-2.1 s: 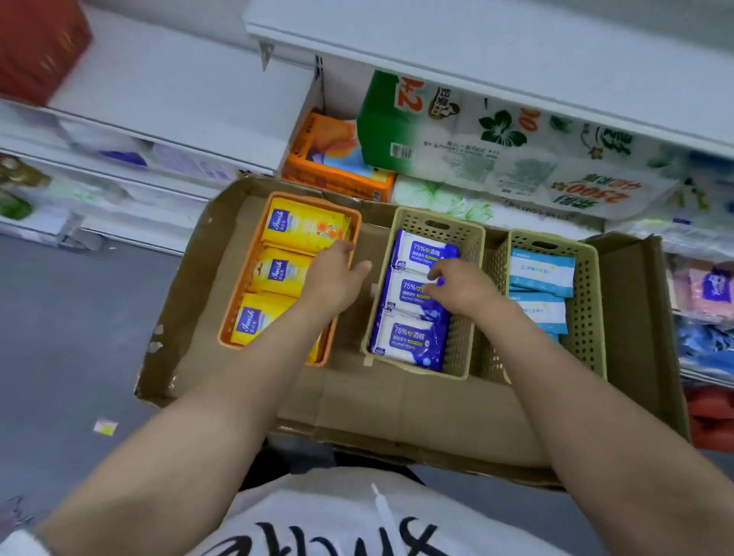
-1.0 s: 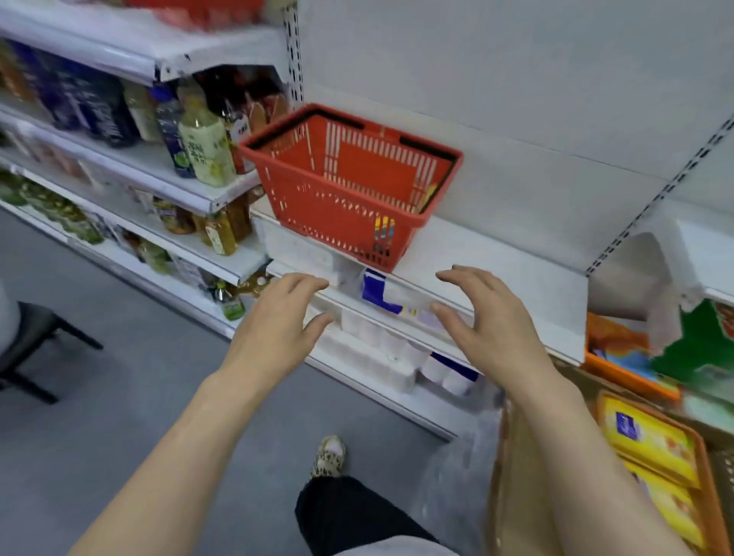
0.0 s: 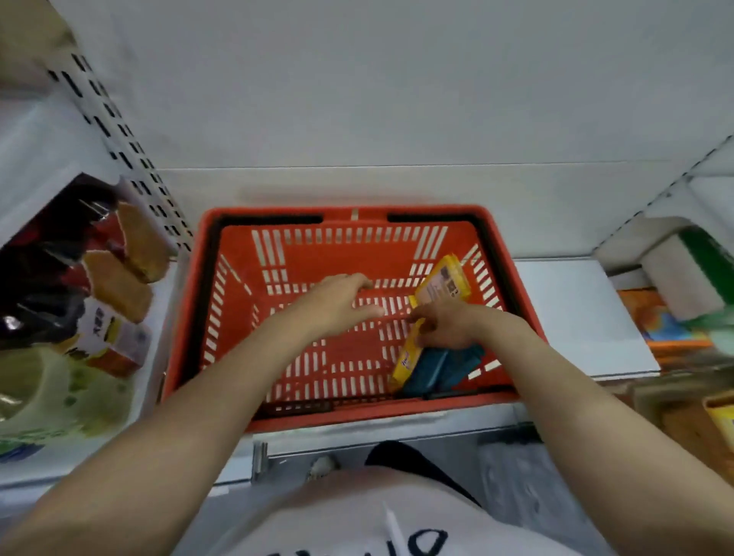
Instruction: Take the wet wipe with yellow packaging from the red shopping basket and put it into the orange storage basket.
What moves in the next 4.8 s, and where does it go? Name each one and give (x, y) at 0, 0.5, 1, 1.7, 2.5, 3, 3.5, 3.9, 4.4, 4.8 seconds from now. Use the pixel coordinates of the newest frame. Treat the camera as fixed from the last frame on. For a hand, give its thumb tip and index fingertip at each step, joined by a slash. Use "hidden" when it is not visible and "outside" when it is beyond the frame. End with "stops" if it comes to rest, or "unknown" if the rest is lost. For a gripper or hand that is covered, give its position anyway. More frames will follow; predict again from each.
yellow wet wipe pack: (406, 358) (378, 341) (352, 334) (341, 321) (372, 339) (341, 309) (305, 268) (298, 251) (509, 369) outside
yellow wet wipe pack: (442, 283) (437, 284) (412, 295) (391, 327) (439, 293) (395, 281) (372, 266) (384, 270) (665, 404) outside
left hand: (384, 310)/(370, 280) (392, 334)/(375, 306) (343, 332)/(341, 319) (319, 303)/(304, 300) (374, 345)/(369, 291) (338, 305)/(322, 296) (311, 270)/(302, 255) (300, 249)/(285, 233) (481, 338)/(451, 321) outside
right hand: (415, 336)/(405, 318) (425, 303)/(430, 293) (424, 258)/(431, 246) (396, 341)/(397, 301) (436, 297)/(458, 271) (403, 296)/(414, 240) (384, 246)/(388, 255) (387, 277)/(391, 252) (707, 410)/outside outside

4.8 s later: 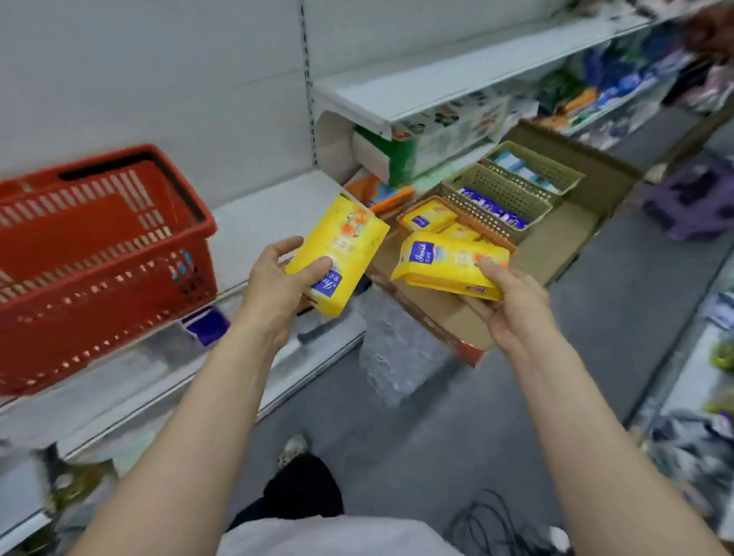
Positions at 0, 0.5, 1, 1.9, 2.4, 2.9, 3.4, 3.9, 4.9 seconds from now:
yellow wet wipe pack: (338, 254) (448, 214) (456, 190) (449, 245) (485, 235) (482, 255) (483, 254) stops
yellow wet wipe pack: (451, 265) (524, 251) (507, 207) (455, 235) stops
left hand: (328, 262)/(307, 243) (438, 222)/(425, 212) (449, 192)/(434, 190) (447, 244)/(424, 255) (473, 229)/(453, 240) (452, 266)/(448, 265) (458, 256)/(445, 265) (461, 257)/(443, 267) (378, 217)/(356, 197)
right hand: (475, 261)/(482, 262) (535, 258)/(546, 251) (516, 206)/(520, 202) (454, 236)/(447, 218) (481, 231)/(467, 228) (480, 249)/(465, 243) (476, 249)/(468, 234) (470, 244)/(450, 225) (420, 169)/(402, 152)

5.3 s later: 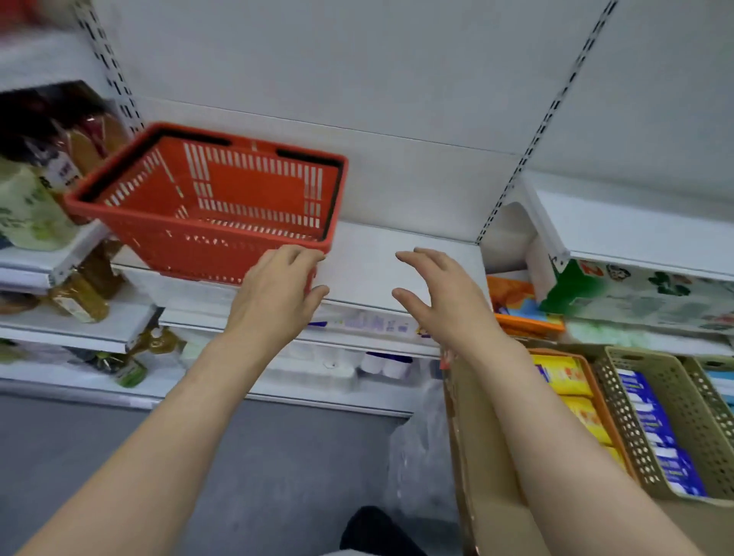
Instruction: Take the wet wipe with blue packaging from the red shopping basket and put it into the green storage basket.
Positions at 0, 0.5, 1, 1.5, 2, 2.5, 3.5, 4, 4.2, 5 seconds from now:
blue and white wet wipe pack: hidden hidden hidden hidden hidden hidden (247, 146) (323, 159) (404, 242) outside
blue and white wet wipe pack: hidden hidden hidden hidden hidden hidden (226, 153) (266, 149) (336, 198) outside
blue and white wet wipe pack: hidden hidden hidden hidden hidden hidden (235, 188) (272, 193) (339, 246) (705, 546)
left hand: (323, 286)/(320, 254) (265, 211)/(260, 192) (277, 217)/(264, 209) (313, 267)/(319, 238) (314, 258)/(322, 240) (316, 257)/(311, 256) (241, 153)/(236, 147) (266, 152)/(258, 132) (334, 202)/(337, 189) outside
right hand: (398, 288)/(401, 252) (304, 206)/(306, 186) (296, 233)/(295, 222) (303, 199)/(308, 192) (307, 195)/(313, 190) (311, 199)/(315, 196) (265, 162)/(272, 172) (333, 165)/(342, 171) (405, 239)/(459, 246) outside

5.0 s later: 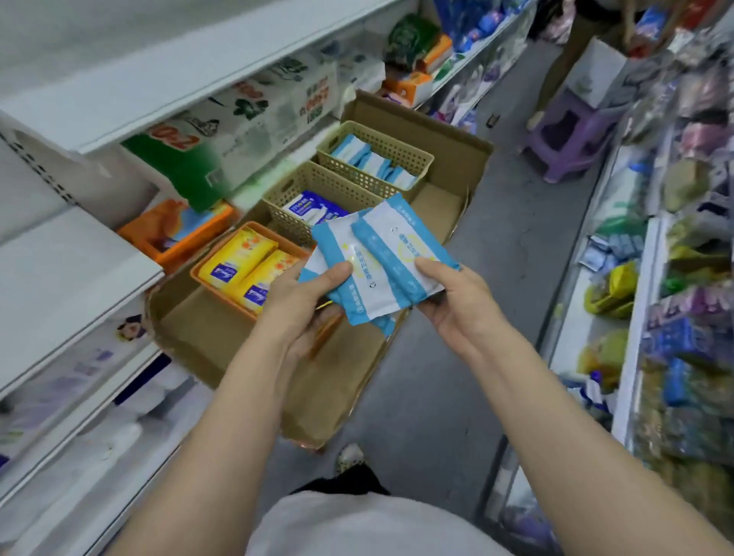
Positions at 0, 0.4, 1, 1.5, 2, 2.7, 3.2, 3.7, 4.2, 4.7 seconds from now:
blue and white wet wipe pack: (406, 246) (383, 178) (379, 139) (372, 157) (385, 123) stops
blue and white wet wipe pack: (358, 269) (363, 193) (353, 147) (353, 149) (369, 138) (392, 155) (405, 161) stops
blue and white wet wipe pack: (339, 296) (346, 194) (345, 153) (341, 154) (359, 145) (361, 157) (376, 152) (398, 139) (381, 124) (396, 141)
left hand: (348, 269)/(339, 258) (362, 186)/(358, 187) (343, 155)/(336, 165) (343, 159)/(339, 167) (362, 145)/(352, 154) (356, 166)/(349, 172) (368, 167)/(359, 173) (367, 166)/(352, 175) (382, 145)/(376, 148) (361, 164)/(344, 171)
right hand: (414, 263)/(412, 255) (385, 199)/(397, 197) (376, 144)/(375, 141) (372, 155)/(375, 152) (357, 143)/(359, 153) (386, 155)/(392, 149) (388, 152)/(383, 143) (393, 144)/(388, 142) (383, 127)/(378, 128) (393, 149)/(383, 144)

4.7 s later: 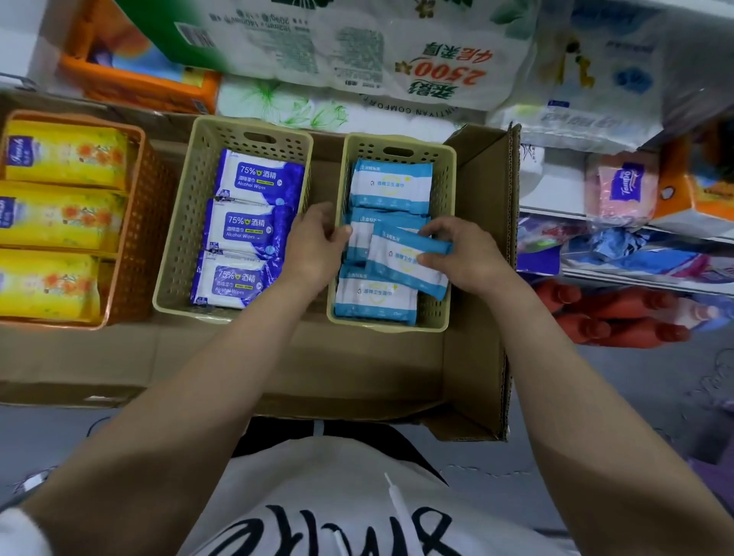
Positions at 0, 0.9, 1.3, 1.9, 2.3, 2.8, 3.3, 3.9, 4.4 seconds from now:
blue and white wet wipe pack: (409, 259) (380, 237) (378, 241) (378, 241) (376, 237) stops
green perforated storage basket: (393, 233) (393, 233) (393, 233) (393, 233) (393, 233) (393, 233) (393, 233) (394, 218) (389, 235)
left hand: (347, 224)/(331, 204) (343, 223)/(337, 195) (343, 223)/(338, 195) (342, 223)/(337, 194) (342, 223)/(337, 195) (343, 224)/(339, 194) (336, 225)/(330, 199) (342, 214)/(338, 178) (333, 227)/(327, 195)
right hand: (417, 258)/(421, 235) (390, 245)/(391, 211) (386, 221)/(388, 188) (401, 202)/(392, 171) (386, 249)/(389, 213) (393, 207)/(395, 173) (404, 204)/(408, 174) (442, 214)/(434, 199) (425, 216)/(442, 182)

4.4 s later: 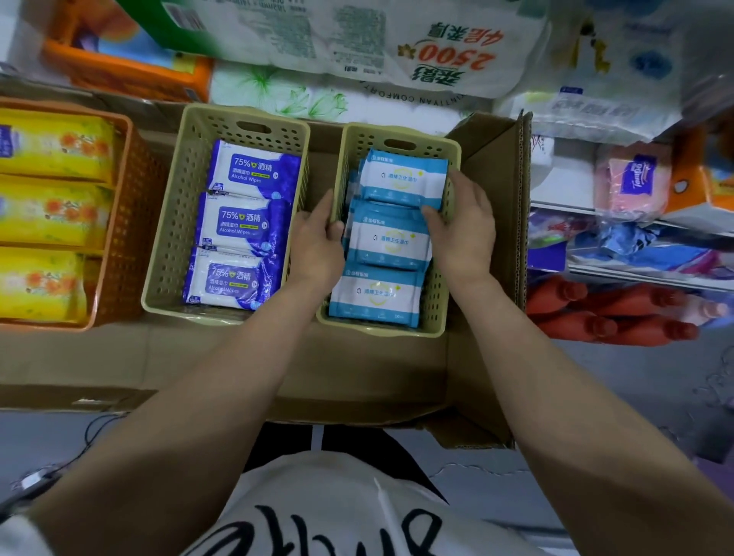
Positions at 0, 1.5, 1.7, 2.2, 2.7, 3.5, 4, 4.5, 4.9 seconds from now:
blue and white wet wipe pack: (390, 237) (375, 230) (377, 230) (378, 239) stops
right hand: (429, 210)/(448, 175) (375, 220)/(386, 194) (378, 233)/(391, 199) (375, 231)/(378, 205) (407, 196)/(404, 167) (399, 202)/(397, 180) (375, 220)/(378, 195) (374, 237)/(374, 206) (385, 207)/(398, 175)

